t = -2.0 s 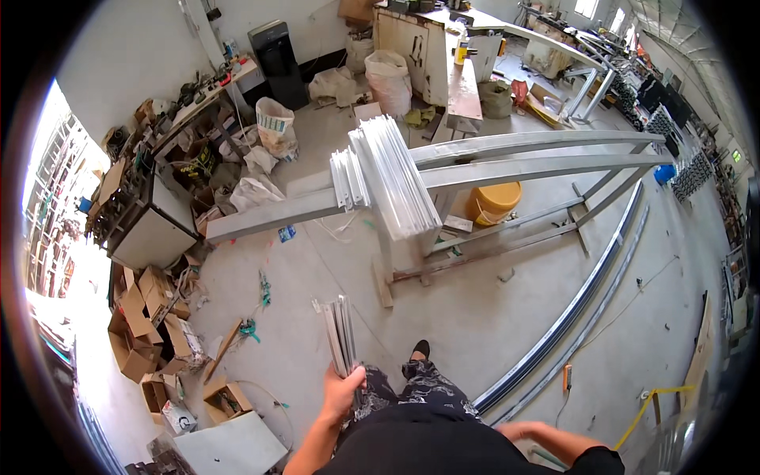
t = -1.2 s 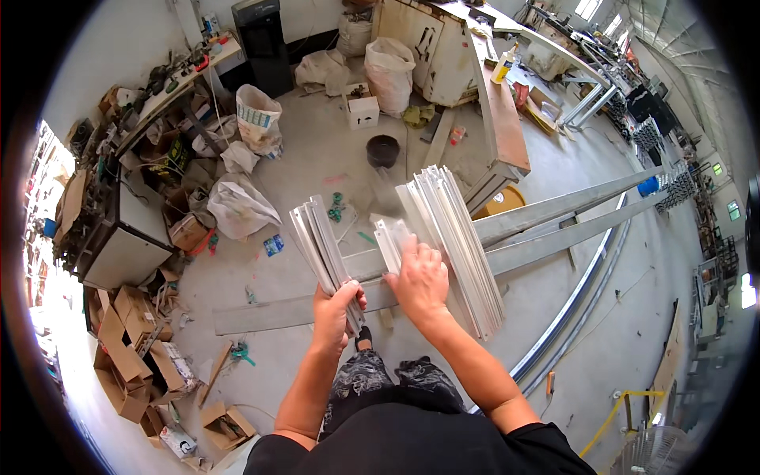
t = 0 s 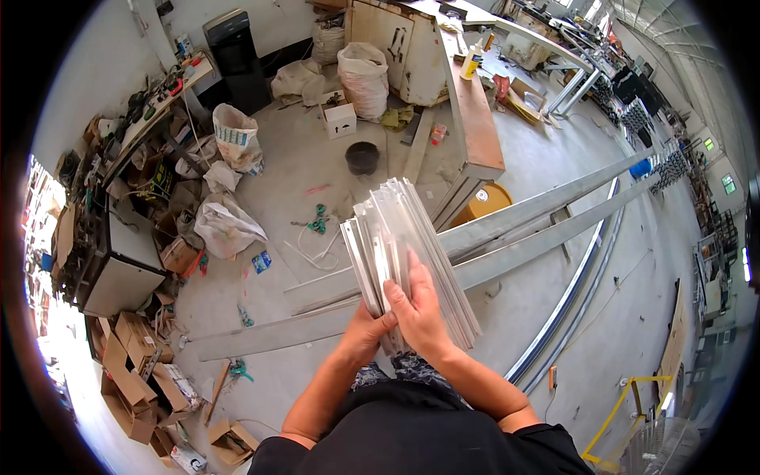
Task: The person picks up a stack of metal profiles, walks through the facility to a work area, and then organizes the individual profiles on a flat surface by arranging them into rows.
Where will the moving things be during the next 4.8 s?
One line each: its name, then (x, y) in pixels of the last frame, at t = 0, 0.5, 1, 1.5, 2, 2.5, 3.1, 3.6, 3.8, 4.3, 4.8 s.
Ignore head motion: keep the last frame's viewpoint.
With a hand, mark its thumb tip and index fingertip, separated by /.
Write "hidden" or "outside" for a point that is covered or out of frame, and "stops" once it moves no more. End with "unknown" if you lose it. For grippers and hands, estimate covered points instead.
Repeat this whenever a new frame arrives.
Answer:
bundle of long aluminium profiles: (427, 255) (427, 255) (427, 255) (420, 276) (440, 295) (454, 300) (523, 330) (584, 364) (601, 351) (642, 310) (652, 314)
bundle of short aluminium profiles: (366, 271) (362, 283) (347, 292) (369, 295) (385, 313) (394, 314) (495, 330) (566, 352) (585, 347) hidden hidden
left hand: (395, 309)/(394, 284) (376, 302)/(391, 289) (361, 309)/(366, 288) (395, 319)/(398, 307) (401, 335)/(399, 315) (411, 347)/(412, 316) (508, 358)/(503, 343) (574, 359)/(563, 367) (595, 345)/(585, 360) (631, 306)/(622, 328) (646, 309)/(636, 330)
right hand: (387, 282)/(406, 248) (376, 327)/(389, 275) (472, 301)/(461, 309) (434, 337)/(402, 319) (451, 361)/(419, 340) (448, 382)/(432, 361) (483, 399)/(493, 373) (542, 410)/(554, 397) (555, 395)/(569, 389) (608, 334)/(631, 336) (632, 326)/(643, 336)

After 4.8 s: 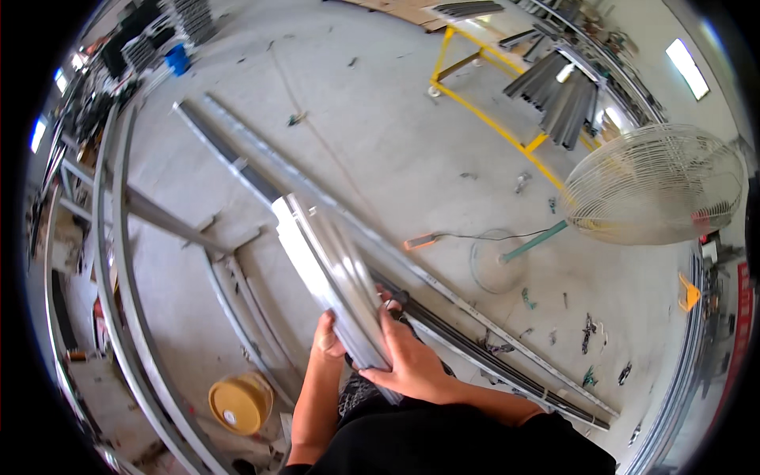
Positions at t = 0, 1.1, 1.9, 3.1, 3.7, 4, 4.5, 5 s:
bundle of long aluminium profiles: (336, 285) (324, 197) (350, 187) (354, 200) (343, 209) (323, 187) (268, 108) (267, 33)
orange power strip: (419, 241) (419, 241) (419, 241) (422, 254) (419, 205) (396, 231) (371, 172) outside
left hand: (326, 311)/(369, 280) (313, 204)/(352, 204) (368, 183)/(375, 182) (373, 198)/(382, 198) (358, 206)/(366, 203) (312, 192)/(338, 182) (253, 112)/(274, 105) (249, 31)/(266, 25)
right hand: (366, 372)/(387, 305) (438, 279)/(438, 282) (437, 253)/(439, 256) (438, 246)/(440, 255) (420, 202)/(432, 200) (407, 226)/(415, 226) (381, 158)/(385, 164) outside

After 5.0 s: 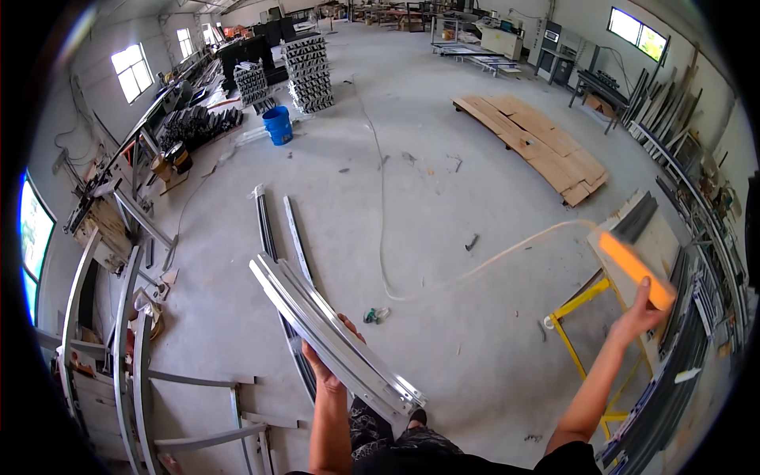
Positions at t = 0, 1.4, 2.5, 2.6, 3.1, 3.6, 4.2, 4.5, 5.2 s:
bundle of long aluminium profiles: (332, 344) (342, 80) (358, 45) (358, 45) (358, 36) (353, 30) (349, 25) (348, 23) (337, 22)
orange power strip: (635, 270) (432, 147) (415, 87) (414, 87) (407, 71) (402, 59) (399, 56) (397, 55) (380, 44)
left hand: (300, 332)/(338, 310) (332, 78)/(341, 76) (351, 44)/(360, 44) (352, 43)/(360, 44) (352, 34)/(361, 35) (348, 29)/(352, 30) (345, 24)/(350, 24) (344, 22)/(348, 23) (334, 21)/(337, 21)
right hand: (644, 277)/(655, 278) (428, 143)/(439, 137) (413, 84)/(418, 84) (412, 83)/(417, 83) (424, 92)/(426, 94) (399, 56)/(404, 54) (403, 63)/(404, 65) (397, 55)/(399, 55) (384, 49)/(384, 50)

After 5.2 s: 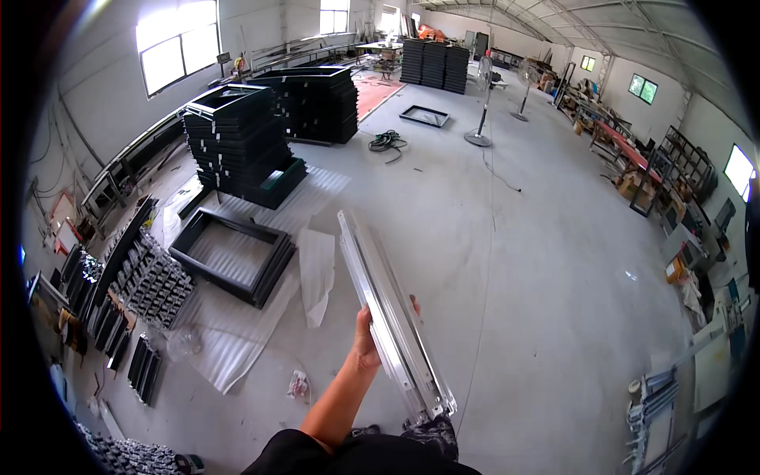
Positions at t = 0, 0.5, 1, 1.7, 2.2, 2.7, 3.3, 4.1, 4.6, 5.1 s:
bundle of long aluminium profiles: (389, 318) (435, 193) (440, 135) (445, 102) (449, 87) (458, 88) (456, 92) (456, 116) (464, 124) (464, 130)
orange power strip: (507, 454) (541, 337) (518, 261) (520, 175) (502, 151) (520, 177) (484, 140) (468, 162) stops
left hand: (367, 301)/(407, 293) (416, 184)/(438, 183) (429, 126)/(441, 130) (441, 97)/(446, 100) (444, 84)/(452, 88) (454, 84)/(459, 89) (455, 91)/(460, 95) (459, 117)/(461, 120) (466, 126)/(471, 129) (466, 131)/(471, 134)
right hand: outside (542, 326)/(549, 324) (517, 255)/(530, 255) (524, 169)/(531, 172) (501, 149)/(509, 148) (521, 176)/(523, 178) (483, 141)/(488, 140) (469, 163)/(471, 163) (488, 185)/(491, 186) (477, 178)/(478, 179)

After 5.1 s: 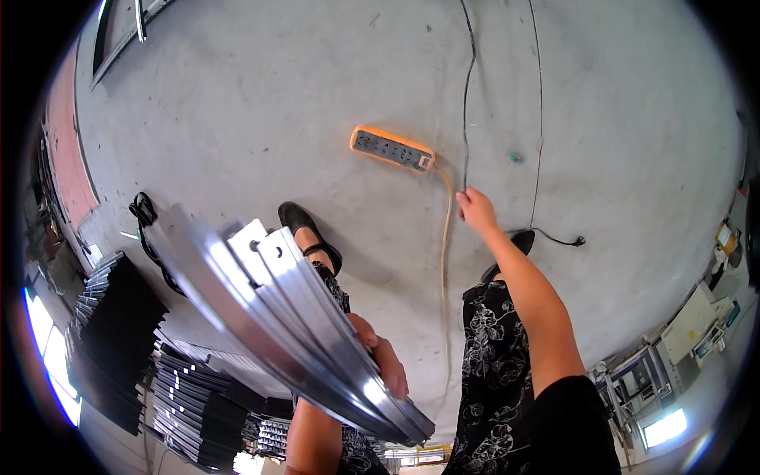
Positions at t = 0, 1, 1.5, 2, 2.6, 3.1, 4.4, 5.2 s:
bundle of long aluminium profiles: (285, 327) (229, 330) (246, 310) (210, 317) (204, 305) (207, 300) (231, 346) hidden
black plug and cord of the grey fan: (578, 241) (512, 216) (497, 151) (420, 157) (423, 152) (415, 153) (406, 165) hidden
left hand: (308, 348)/(367, 335) (279, 354)/(332, 334) (292, 347)/(339, 328) (255, 354)/(288, 340) (248, 343)/(285, 333) (247, 344)/(283, 334) (226, 362)/(277, 342) unknown
right hand: (456, 191)/(460, 197) (498, 210)/(491, 216) (500, 166)/(500, 146) (410, 160)/(415, 148) (424, 154)/(429, 143) (422, 155)/(423, 142) (442, 209)/(438, 186) unknown

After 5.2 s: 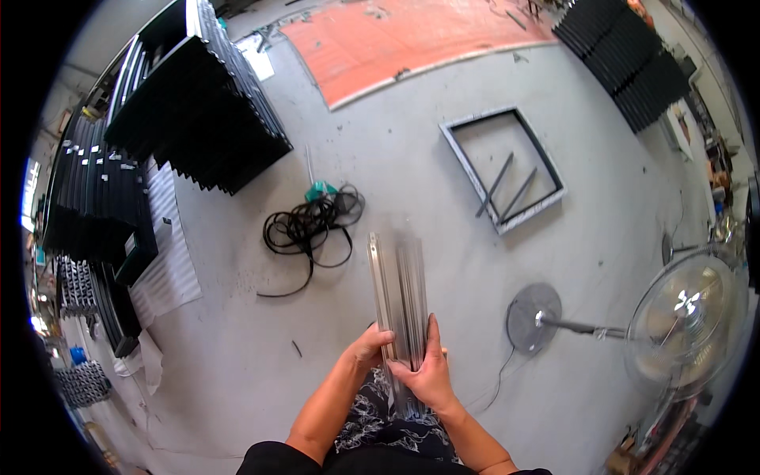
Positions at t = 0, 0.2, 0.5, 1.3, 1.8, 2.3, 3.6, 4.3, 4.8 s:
bundle of long aluminium profiles: (401, 315) (418, 263) (451, 172) outside outside outside outside (272, 0) (302, 7)
left hand: (394, 333)/(418, 316) (415, 280)/(430, 268) (446, 171)/(456, 177) outside/(381, 3) outside outside outside (266, 0)/(274, 7) (295, 11)/(303, 14)
right hand: (393, 361)/(436, 316) (415, 315)/(443, 262) (458, 196)/(465, 163) outside outside outside outside outside/(270, 3) (297, 4)/(300, 9)

